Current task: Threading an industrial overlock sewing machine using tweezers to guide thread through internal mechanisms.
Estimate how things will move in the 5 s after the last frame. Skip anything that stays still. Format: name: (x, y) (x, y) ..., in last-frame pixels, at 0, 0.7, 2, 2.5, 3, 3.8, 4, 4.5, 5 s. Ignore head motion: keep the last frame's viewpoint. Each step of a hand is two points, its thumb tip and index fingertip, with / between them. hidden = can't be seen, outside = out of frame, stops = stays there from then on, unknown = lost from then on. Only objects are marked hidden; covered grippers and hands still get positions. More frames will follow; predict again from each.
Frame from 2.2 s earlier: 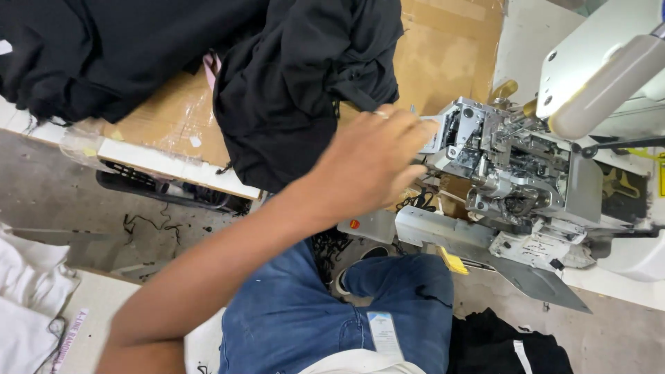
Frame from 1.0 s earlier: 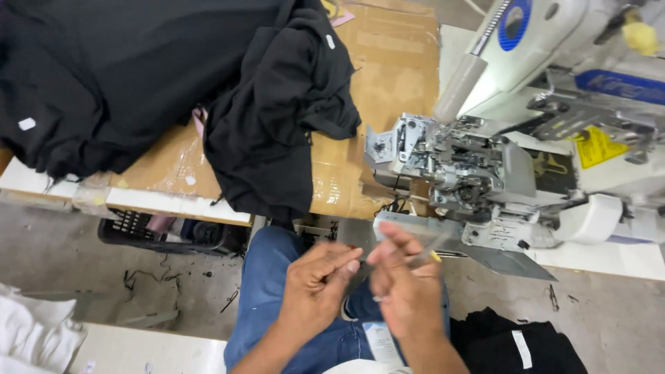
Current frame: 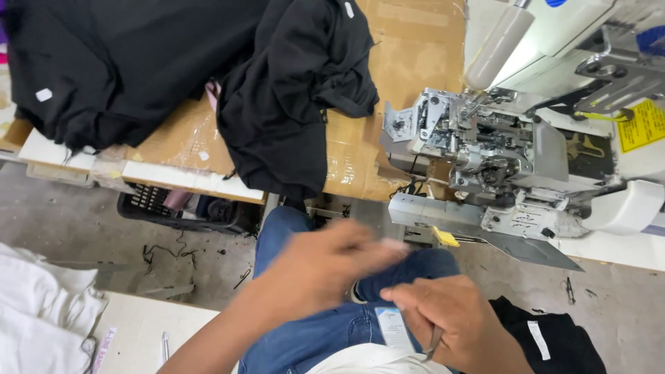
metal tweezers: (433, 343) (472, 226) (469, 269) (479, 282) (471, 279) (479, 222) (456, 189) (453, 184) (472, 182)
left hand: (351, 262)/(393, 247) (384, 242)/(381, 226) (423, 219)/(416, 234) (410, 200)/(405, 222) (410, 201)/(404, 226) (359, 185)/(355, 202) (338, 214)/(335, 231) (324, 238)/(318, 253) (325, 237)/(318, 253)
right hand: (404, 299)/(390, 297) (419, 222)/(411, 217) (463, 273)/(467, 250) (456, 256)/(445, 262) (454, 263)/(458, 254) (467, 200)/(469, 225) (452, 164)/(453, 182) (447, 156)/(450, 175) (457, 150)/(461, 180)

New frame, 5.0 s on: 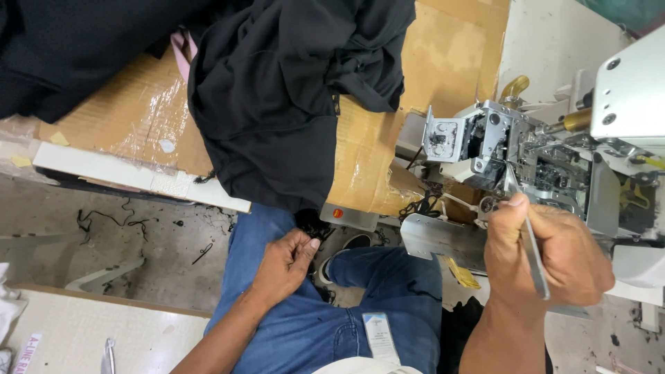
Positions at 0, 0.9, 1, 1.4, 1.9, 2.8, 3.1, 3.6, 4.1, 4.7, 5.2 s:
metal tweezers: (528, 231) (528, 231) (529, 231) (527, 233) (525, 228) (522, 228) (540, 231) (546, 234) (525, 284) (531, 271) (528, 267)
left hand: (316, 242)/(306, 259) (315, 242)/(309, 258) (315, 242)/(309, 257) (315, 242)/(309, 257) (314, 242)/(309, 257) (314, 241)/(309, 257) (315, 241)/(309, 257) (314, 240)/(307, 257) (462, 211)/(471, 189) (479, 195)/(495, 196) (478, 192)/(494, 193)
right hand: (520, 190)/(508, 221) (515, 194)/(508, 215) (513, 195)/(508, 213) (514, 194)/(507, 209) (516, 191)/(508, 220) (517, 190)/(507, 222) (522, 189)/(513, 214) (527, 190)/(515, 206) (510, 246)/(495, 271) (517, 236)/(505, 239) (511, 232)/(507, 235)

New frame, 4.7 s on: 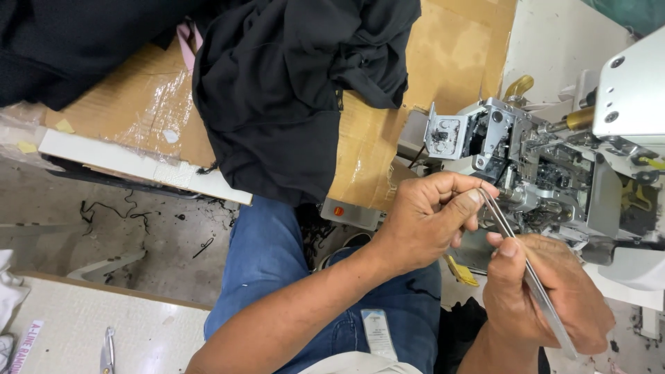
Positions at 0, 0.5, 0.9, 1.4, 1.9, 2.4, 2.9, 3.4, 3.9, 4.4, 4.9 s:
metal tweezers: (528, 271) (526, 268) (522, 266) (519, 267) (534, 225) (541, 228) (547, 229) (542, 229) (540, 230) (536, 232) (535, 233)
left hand: (478, 194)/(495, 196) (478, 191)/(493, 193) (478, 190)/(497, 189) (483, 190)/(500, 190) (414, 234)/(416, 210) (348, 243)/(350, 231) (343, 239)/(345, 229) (343, 238)/(345, 226) stops
right hand: (515, 236)/(503, 239) (509, 232)/(505, 235) (505, 228)/(502, 235) (507, 226)/(497, 243) (519, 181)/(510, 237) (527, 180)/(510, 207) (534, 180)/(518, 189) (531, 182)/(519, 191) (531, 182)/(516, 198) (530, 182)/(507, 208) (529, 181)/(506, 210)

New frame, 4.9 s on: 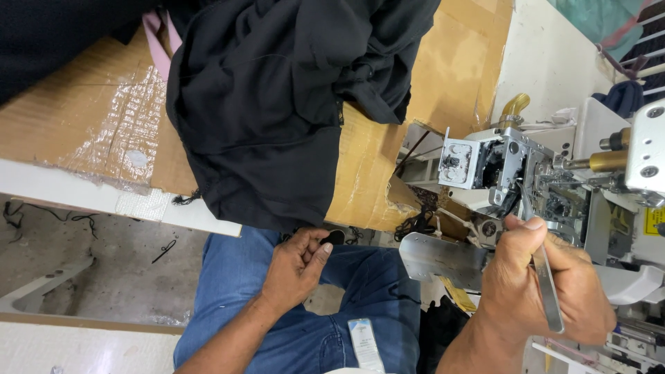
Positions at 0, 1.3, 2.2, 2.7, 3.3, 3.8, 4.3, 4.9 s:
metal tweezers: (541, 264) (532, 263) (535, 269) (540, 276) (521, 316) (522, 342) (497, 334) (501, 327)
thin sewing thread: hidden hidden hidden hidden (497, 221) (498, 235) (483, 224) (488, 228)
left hand: (329, 248)/(330, 237) (328, 247)/(328, 236) (328, 246)/(329, 237) (328, 245)/(329, 236) (482, 234)/(489, 222) (491, 236)/(495, 232) (469, 225)/(480, 218) (477, 227)/(484, 221)
right hand: (540, 211)/(509, 235) (536, 218)/(511, 224) (534, 223)/(501, 254) (538, 233)/(503, 260) (511, 297)/(491, 327) (512, 308)/(497, 307) (477, 314)/(492, 319) (482, 300)/(495, 305)

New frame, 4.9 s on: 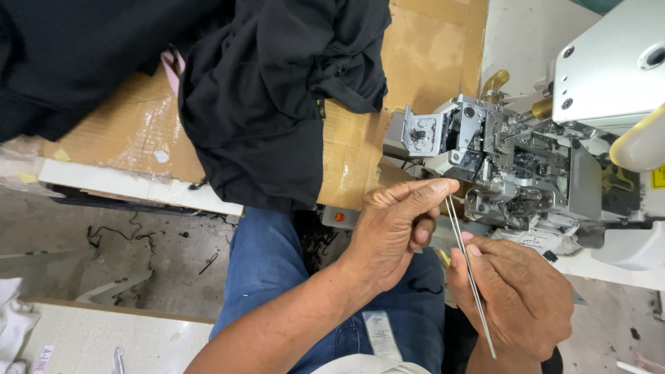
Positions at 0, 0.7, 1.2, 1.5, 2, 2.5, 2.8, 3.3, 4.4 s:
metal tweezers: (471, 275) (489, 228) (493, 220) (496, 222) (495, 223) (498, 223) (500, 233) (476, 300) (481, 277)
left hand: (443, 187)/(455, 184) (396, 199)/(412, 192) (343, 237)/(355, 233) (338, 236)/(349, 231) (337, 234)/(346, 230) (335, 232)/(344, 229) (337, 233)/(344, 226) (452, 219)/(450, 192) (386, 291)/(393, 272)
right hand: (452, 253)/(463, 255) (492, 193)/(475, 222) (484, 182)/(485, 202) (489, 182)/(486, 193) (494, 184)/(487, 187) (494, 183)/(493, 182) (485, 204)/(482, 222) (474, 290)/(462, 293) (451, 247)/(431, 236)

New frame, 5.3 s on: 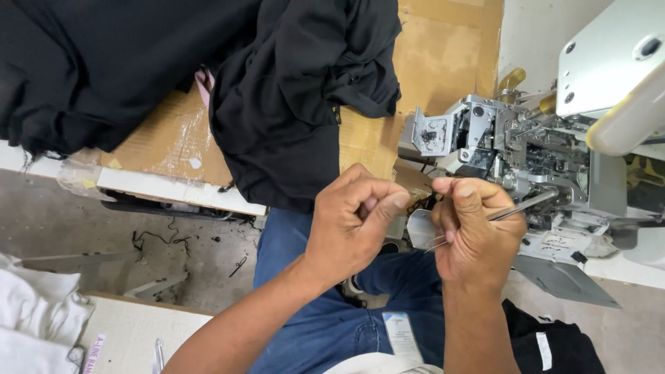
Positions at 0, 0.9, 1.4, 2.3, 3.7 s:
metal tweezers: (499, 215) (545, 299) (522, 289) (541, 292) (548, 284)
thin sewing thread: (420, 194) (448, 203) (469, 210) (472, 214) (481, 217)
left hand: (403, 196)/(407, 193) (455, 189)/(422, 211) (464, 190)/(449, 236) (477, 198)/(451, 242) (473, 208)/(471, 218)
right hand: (461, 179)/(455, 187) (600, 332)/(518, 261) (480, 269)/(491, 241) (498, 256)/(501, 246) (517, 239)/(504, 238)

